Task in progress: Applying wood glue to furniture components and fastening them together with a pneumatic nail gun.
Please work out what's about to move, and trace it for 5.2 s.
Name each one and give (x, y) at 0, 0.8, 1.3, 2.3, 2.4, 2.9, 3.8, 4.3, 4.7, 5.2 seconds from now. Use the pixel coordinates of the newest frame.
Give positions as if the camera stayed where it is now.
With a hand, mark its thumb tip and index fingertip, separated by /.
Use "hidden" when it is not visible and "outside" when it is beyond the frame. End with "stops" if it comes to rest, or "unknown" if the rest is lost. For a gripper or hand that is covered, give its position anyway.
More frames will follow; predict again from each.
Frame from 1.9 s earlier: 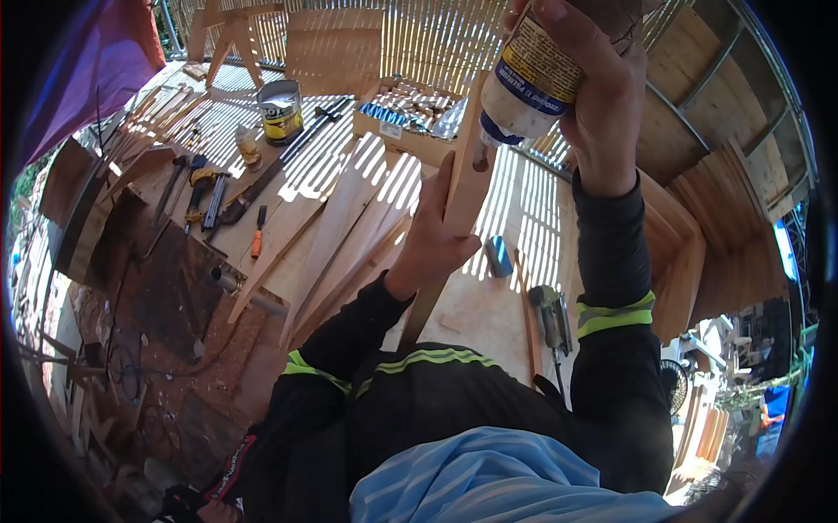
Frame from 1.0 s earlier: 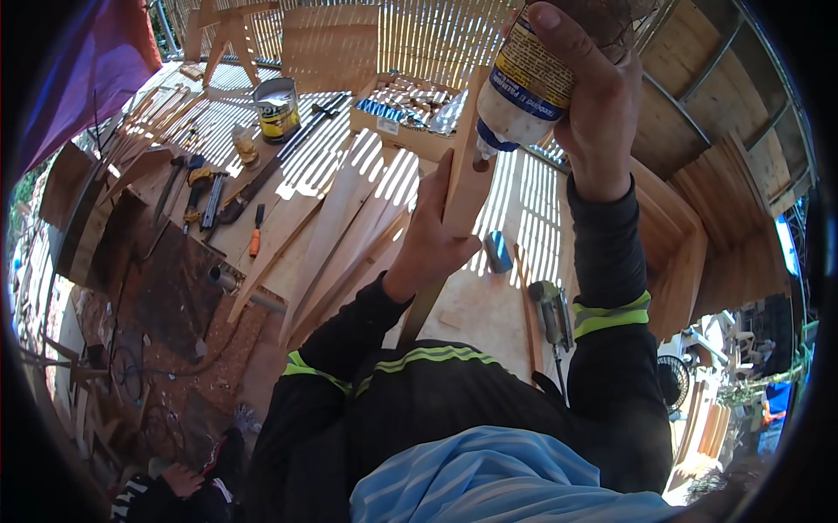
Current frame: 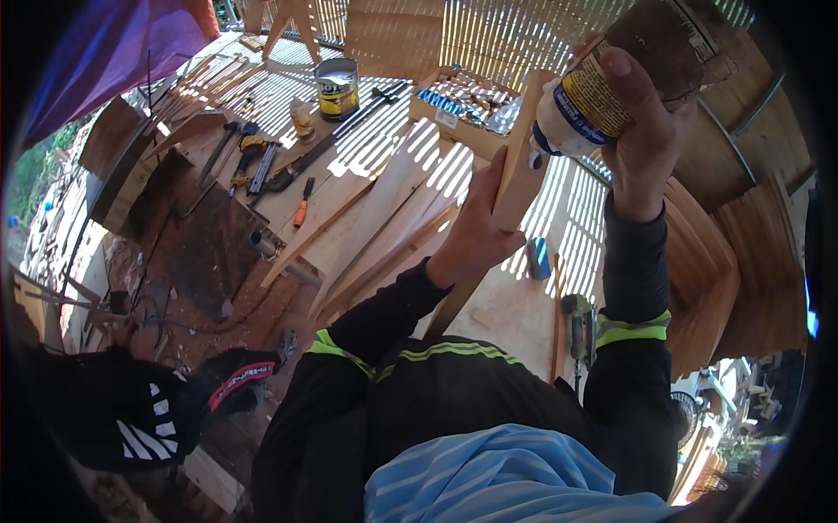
wood glue bottle with blue cap: (609, 89) (568, 80) (570, 60) (578, 303) (585, 299) (602, 262) stops
tapered wooden piece with mortise: (511, 199) (465, 212) (471, 209) (337, 131) (330, 125) (285, 149) (380, 210) (365, 216) (364, 220) (402, 216)
small flat wooden tenon: hidden hidden hidden hidden hidden hidden hidden hidden (491, 99) (460, 172)
left hand: (517, 230)/(500, 147) (476, 235)/(446, 154) (480, 232)/(457, 153) (328, 166)/(324, 147) (311, 162)/(309, 144) (263, 190)/(261, 172) (401, 247)/(386, 230) (394, 232)/(365, 211) (389, 242)/(360, 210) (432, 252)/(373, 190)
right hand: (608, 65)/(616, 33) (550, 63)/(552, 34) (510, 65)/(521, 34) (575, 301)/(565, 292) (583, 297)/(574, 287) (585, 260)/(587, 266) (532, 158)/(535, 152) (485, 107)/(488, 106) (490, 100)/(492, 100) (467, 178)/(470, 167)

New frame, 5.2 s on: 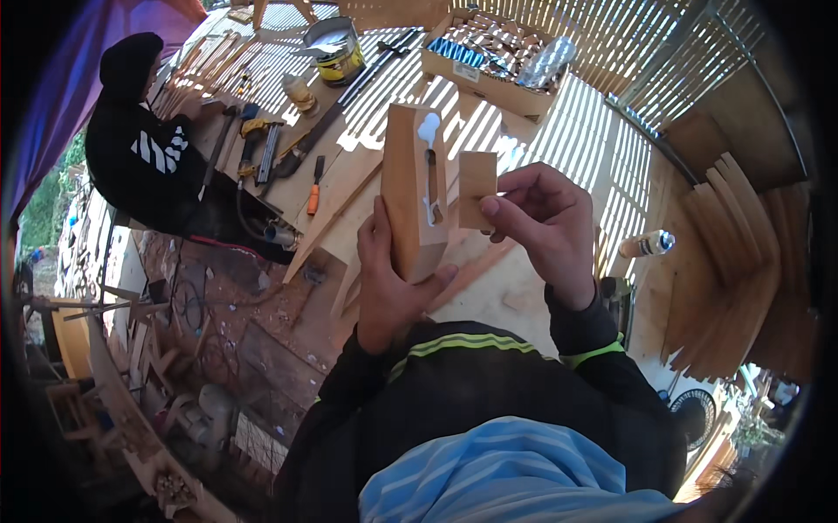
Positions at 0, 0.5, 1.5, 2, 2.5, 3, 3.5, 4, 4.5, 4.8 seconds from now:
tapered wooden piece with mortise: (412, 229) (437, 251) (482, 275) (491, 275) (617, 247) (603, 342) (630, 337) (691, 335) (654, 336) (577, 340)
tapered wooden piece with mortise: (412, 231) (412, 231) (412, 231) (412, 231) (412, 231) (436, 229) (460, 179) (493, 116) (363, 114) (353, 180)
small flat wooden tenon: (477, 190) (474, 207) (516, 222) (520, 213) (594, 267) (634, 301) (663, 293) (742, 300) (692, 289) (592, 277)
left hand: (450, 269)/(376, 197) (469, 286)/(393, 212) (473, 307)/(478, 215) (478, 300)/(489, 222) (657, 202)/(675, 145) (452, 248)/(457, 225) (473, 228)/(491, 161) (516, 213)/(498, 95) (433, 249)/(427, 205) (396, 299)/(390, 242)
right hand: (486, 201)/(489, 179) (470, 237)/(486, 191) (510, 232)/(501, 191) (533, 217)/(512, 185) (680, 217)/(653, 184) (608, 353)/(595, 330) (620, 364)/(603, 337) (675, 351)/(668, 323) (642, 332)/(611, 322) (595, 330)/(553, 327)

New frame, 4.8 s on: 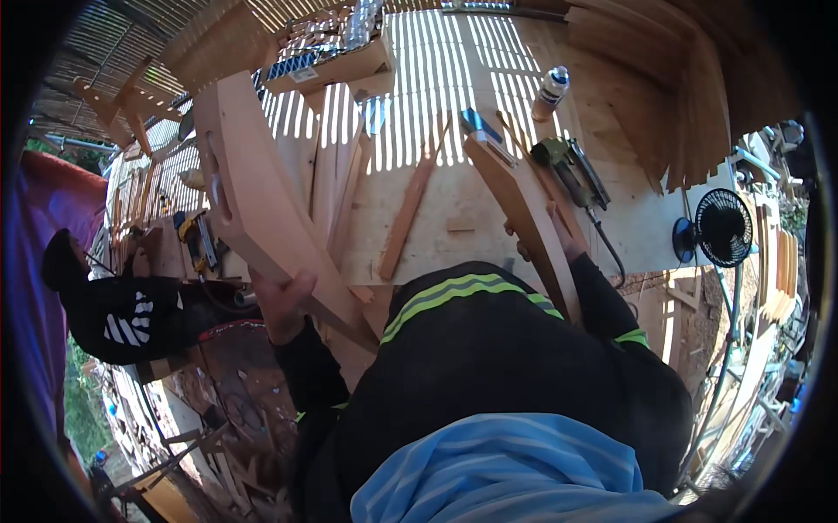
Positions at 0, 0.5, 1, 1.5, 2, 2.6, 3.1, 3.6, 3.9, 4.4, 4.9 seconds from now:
wood glue bottle with blue cap: (550, 94) (550, 94) (550, 94) (548, 72) hidden outside outside outside outside outside outside
tapered wooden piece with mortise: (526, 216) (510, 212) (504, 203) stops
tapered wooden piece with mortise: (268, 216) (299, 237) (326, 234) (332, 247) (322, 158) (237, 201) (243, 172) (254, 171) (261, 168) (254, 168) (254, 170)
small flat wooden tenon: (495, 150) (482, 159) (475, 160) stops
left hand: (303, 276)/(280, 236) (341, 296)/(320, 262) (331, 300)/(317, 263) (352, 271)/(348, 213) (368, 210)/(343, 127) (292, 203)/(326, 134) (259, 217)/(295, 144) (285, 204)/(309, 130) (287, 203)/(309, 142) (282, 203)/(303, 130) (275, 205)/(307, 131)
right hand: (547, 198)/(508, 222) (516, 234)/(500, 219) (534, 152)/(521, 150) (561, 66)/(553, 55) unknown

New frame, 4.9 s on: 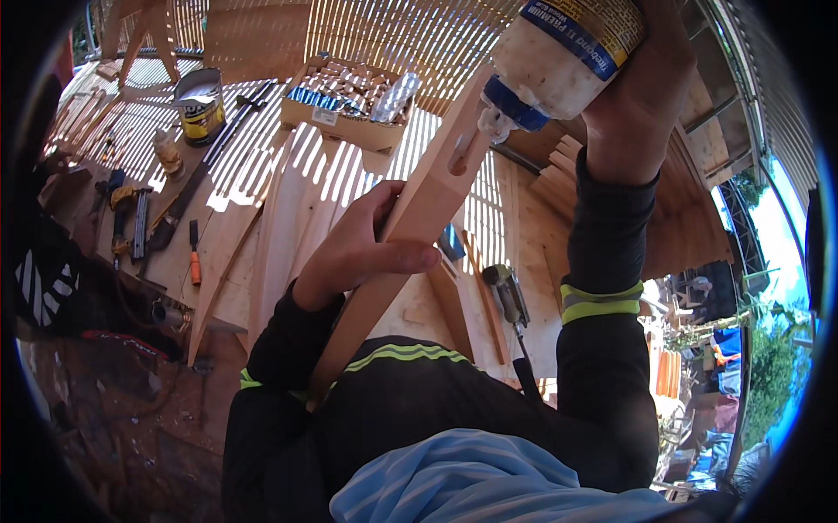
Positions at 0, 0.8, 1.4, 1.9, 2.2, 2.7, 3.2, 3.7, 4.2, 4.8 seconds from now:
wood glue bottle with blue cap: (576, 37) (559, 60) (557, 63) (554, 69) (536, 76) (572, 167) (518, 227) (514, 227) (529, 233) (529, 233)
tapered wooden piece with mortise: (458, 303) (458, 303) (458, 303) (458, 303) (458, 303) (458, 303) (458, 303) (458, 303) (460, 310) (542, 241)
tapered wooden piece with mortise: (419, 216) (423, 218) (423, 219) (423, 219) (418, 219) (398, 221) (395, 263) (420, 284) (432, 230) (459, 197)
small flat wooden tenon: (445, 265) (445, 265) (445, 265) (445, 265) (445, 265) (445, 265) (445, 265) (445, 265) (442, 268) (535, 168)
left hand: (425, 258)/(425, 199) (429, 260)/(429, 198) (430, 260)/(430, 200) (430, 262)/(430, 199) (425, 258)/(428, 200) (382, 243)/(399, 217) (398, 325)/(376, 247) (457, 392)/(392, 237) (466, 309)/(415, 198) (488, 285)/(413, 152)
right hand: outside outside outside outside outside (600, 168)/(586, 152) (504, 227)/(500, 222) (506, 231)/(496, 223) (447, 343)/(452, 316) (526, 264)/(487, 261)

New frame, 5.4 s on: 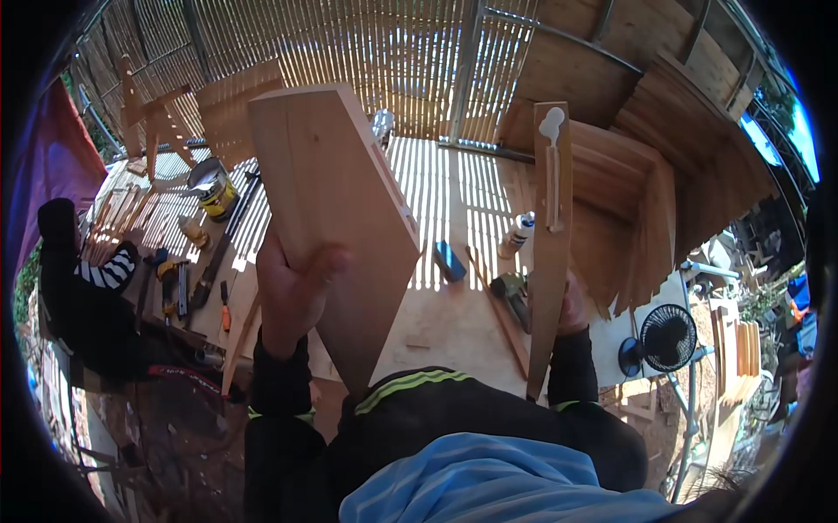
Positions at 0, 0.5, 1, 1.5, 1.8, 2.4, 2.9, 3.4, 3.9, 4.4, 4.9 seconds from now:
tapered wooden piece with mortise: (550, 242) (520, 197) (500, 191) (496, 179) (497, 181) (502, 192) (506, 200) (488, 266) (474, 358) (480, 313) (477, 309)
tapered wooden piece with mortise: (340, 222) (370, 188) (368, 185) (369, 185) (372, 189) (385, 195) (386, 205) (389, 266) (402, 346) (413, 303) (421, 295)
small flat wooden tenon: (553, 186) (455, 164) hidden hidden hidden hidden hidden hidden hidden hidden hidden
left hand: (346, 256)/(324, 216) (367, 211)/(344, 162) (368, 203)/(343, 159) (368, 192)/(348, 165) (374, 195)/(352, 169) (389, 205)/(365, 170) (393, 212)/(368, 171) (399, 261)/(381, 224) (423, 321)/(409, 303) (429, 289)/(410, 268) (430, 313)/(415, 268)
right hand: (550, 299)/(535, 255) (532, 302)/(546, 223) (525, 299)/(549, 206) (528, 282)/(545, 193) (530, 280)/(547, 193) unknown

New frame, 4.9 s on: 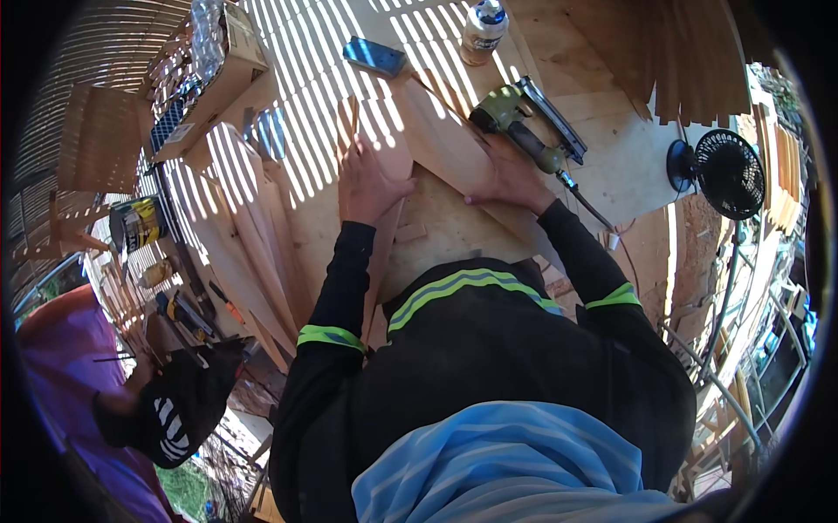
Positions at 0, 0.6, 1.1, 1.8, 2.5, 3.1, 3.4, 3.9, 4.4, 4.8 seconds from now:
tapered wooden piece with mortise: (465, 157) (453, 140) (466, 146) (452, 139) (463, 145) stops
right hand: (470, 203)/(478, 137) (468, 187)/(462, 149) (437, 223)/(426, 204) (457, 179)/(452, 139) (485, 195)/(482, 150) (480, 191)/(477, 150) stops

